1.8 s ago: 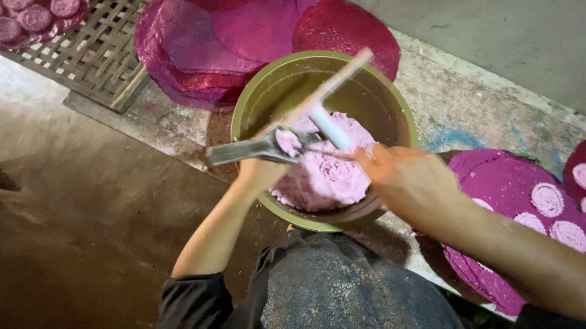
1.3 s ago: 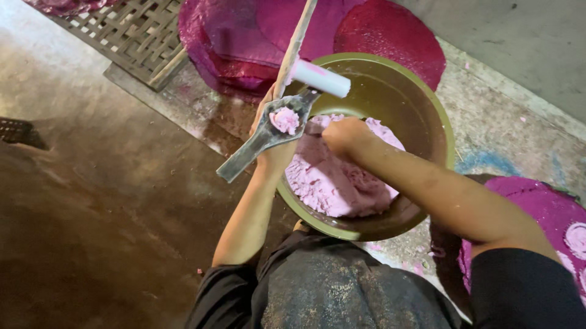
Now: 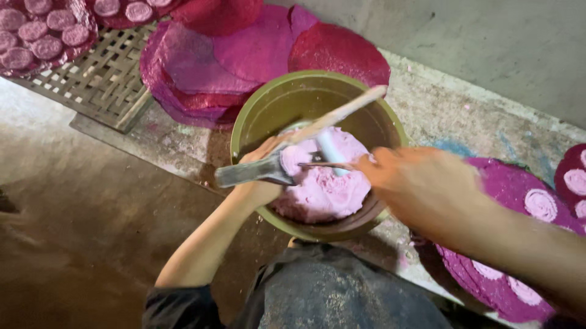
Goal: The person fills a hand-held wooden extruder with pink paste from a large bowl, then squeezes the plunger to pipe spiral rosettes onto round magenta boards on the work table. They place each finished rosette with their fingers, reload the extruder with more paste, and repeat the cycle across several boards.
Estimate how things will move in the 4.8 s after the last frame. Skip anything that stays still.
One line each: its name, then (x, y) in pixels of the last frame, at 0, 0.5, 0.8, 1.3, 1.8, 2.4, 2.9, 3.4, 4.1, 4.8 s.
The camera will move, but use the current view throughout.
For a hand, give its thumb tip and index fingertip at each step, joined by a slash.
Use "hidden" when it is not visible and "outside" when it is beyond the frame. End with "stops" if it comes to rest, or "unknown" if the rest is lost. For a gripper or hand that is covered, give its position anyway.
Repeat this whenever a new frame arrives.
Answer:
wooden hand extruder with plunger: (293, 155) (298, 157) (276, 138) (274, 117) (255, 88) (432, 238) (513, 247) outside (511, 254) (519, 225)
thin flat spatula: (330, 165) (328, 165) (332, 157) (299, 166) (271, 173) stops
round magenta mat with many rosettes: (513, 233) (513, 233) (513, 233) (513, 233) (513, 233) (513, 233) (513, 233) (472, 232) (533, 229) (533, 229)
left hand: (298, 168)/(293, 137) (297, 162)/(301, 131) (286, 146)/(284, 124) (287, 134)/(276, 110) (265, 115)/(262, 97) (416, 250)/(425, 232) (484, 271)/(507, 236) (466, 179)/(459, 167) (481, 164)/(516, 163) (481, 143)/(490, 154)
right hand: (387, 185)/(370, 169) (363, 185)/(354, 169) (369, 181)/(349, 161) (342, 175)/(335, 157) (310, 188)/(303, 158) (485, 292)/(515, 273) outside/(488, 279) outside/(571, 304) (583, 293)/(501, 285) (546, 254)/(522, 290)

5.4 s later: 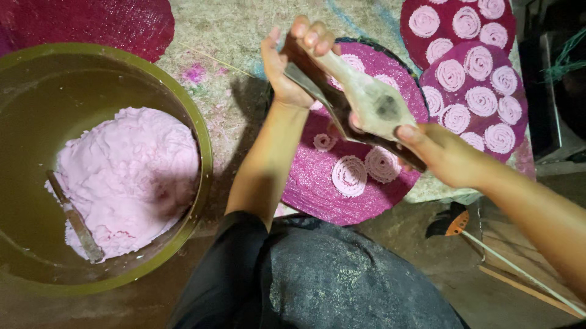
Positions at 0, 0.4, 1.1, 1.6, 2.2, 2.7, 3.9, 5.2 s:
wooden hand extruder with plunger: (366, 108) (369, 113) (375, 98) (372, 92) (397, 103) (431, 123) (314, 93) (317, 74)
left hand: (272, 30)/(295, 40) (275, 36)/(302, 44) (283, 12)/(315, 22) (336, 99)/(345, 78) (304, 124)/(305, 114) (295, 137)/(304, 123) (203, 28)/(239, 39) (191, 12)/(235, 23)
right hand: (400, 129)/(397, 159) (412, 137)/(407, 175) (412, 122)/(415, 158) (401, 118)/(393, 138) (433, 145)/(391, 149) (458, 172)/(414, 147) (344, 101)/(347, 112) (356, 85)/(364, 111)

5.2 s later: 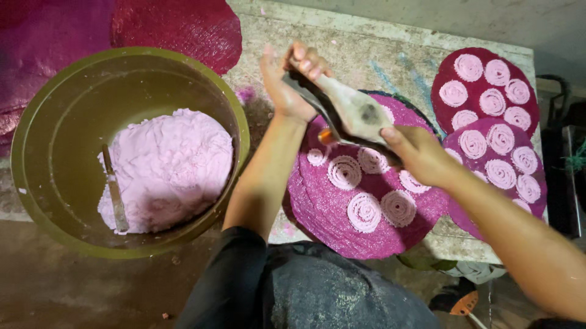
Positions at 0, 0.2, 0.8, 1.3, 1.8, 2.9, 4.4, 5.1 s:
wooden hand extruder with plunger: (353, 114) (337, 128) (332, 132) (397, 111) (420, 127) (263, 109) (263, 109) (260, 97)
round magenta mat with many rosettes: (366, 175) (366, 175) (366, 175) (366, 175) (366, 175) (363, 175) (521, 217) (502, 208)
left hand: (264, 46)/(296, 60) (252, 52)/(283, 69) (253, 68)/(295, 72) (317, 163)/(323, 132) (174, 171)/(175, 157) (310, 157)/(312, 135) (342, 123)/(345, 130) (265, 216)/(268, 202)
right hand: (386, 129)/(388, 155) (376, 145)/(370, 166) (369, 151)/(361, 161) (419, 141)/(394, 159) (432, 165)/(398, 164) (430, 189)/(445, 188) (516, 169)/(526, 162) (251, 112)/(278, 78)

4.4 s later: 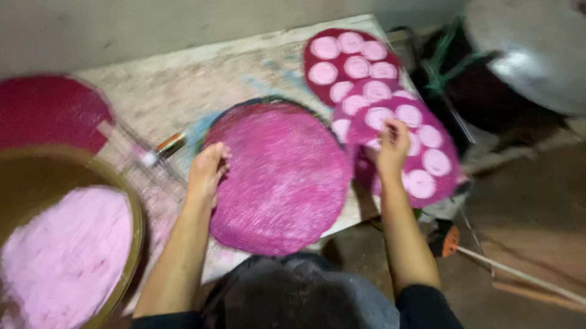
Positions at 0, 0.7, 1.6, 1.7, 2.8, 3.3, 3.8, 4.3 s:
wooden hand extruder with plunger: (151, 160) (140, 150) (353, 157) (326, 169) (262, 166) (261, 156) (265, 154) (275, 160)
round magenta mat: (279, 181) (279, 181) (271, 165) stops
left hand: (225, 140)/(233, 145) (196, 256)/(193, 242) (254, 108)/(237, 88) (228, 110)/(247, 97) (155, 135)/(185, 146) (154, 121)/(183, 132) (164, 117)/(190, 128) (179, 124)/(201, 136)
right hand: (381, 115)/(385, 106) (136, 166)/(150, 126) (371, 201)/(354, 204) (356, 201)/(342, 215) (291, 167)/(311, 182) (291, 160)/(304, 171) (295, 157)/(311, 170) (306, 162)/(327, 182)

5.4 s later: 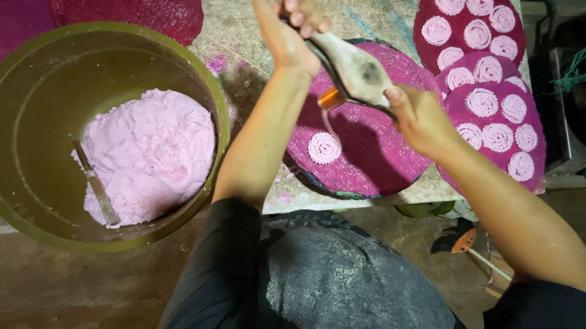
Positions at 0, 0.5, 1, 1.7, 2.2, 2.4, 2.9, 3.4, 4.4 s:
wooden hand extruder with plunger: (353, 73) (329, 82) (370, 89) (431, 142) (342, 150) (266, 179) (210, 190) (212, 176) (136, 208)
left hand: outside/(287, 9) (289, 107)/(286, 81) (307, 166)/(307, 158) (333, 166)/(341, 155) (333, 179)/(322, 134) (284, 156)/(259, 126) (230, 159)/(221, 144) (235, 150)/(222, 135) (165, 201)/(148, 169)
right hand: (391, 88)/(390, 111) (369, 97)/(373, 122) (406, 118)/(384, 134) (455, 183)/(415, 185) (382, 188)/(367, 194) (349, 172)/(341, 165) (319, 176)/(324, 174) (333, 171)/(338, 168) (275, 125)/(265, 123)

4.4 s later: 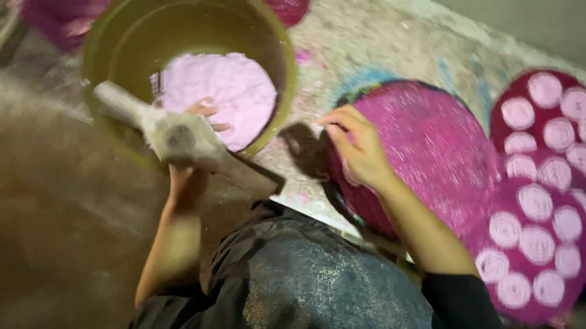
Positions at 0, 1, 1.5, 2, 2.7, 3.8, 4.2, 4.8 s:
wooden hand extruder with plunger: (183, 142) (276, 37) (179, 165) (187, 119) (111, 60) (110, 71) (134, 69) (178, 85)
thin flat spatula: (160, 90) (160, 90) (160, 90) (160, 90) (160, 90) (207, 138) (237, 130) (150, 85)
left hand: (208, 147)/(207, 114) (215, 99)/(206, 40) (167, 179)/(200, 135) (158, 123)/(182, 122) (135, 83)/(119, 67) (133, 78)/(114, 66) (153, 86)/(129, 54) (184, 102)/(175, 72)
right hand: (328, 128)/(320, 123) (294, 81)/(301, 77) (215, 174)/(236, 143) (270, 107)/(270, 96) (236, 82)/(207, 63) (232, 159)/(237, 146) (275, 136)/(272, 135) (226, 107)/(201, 90)

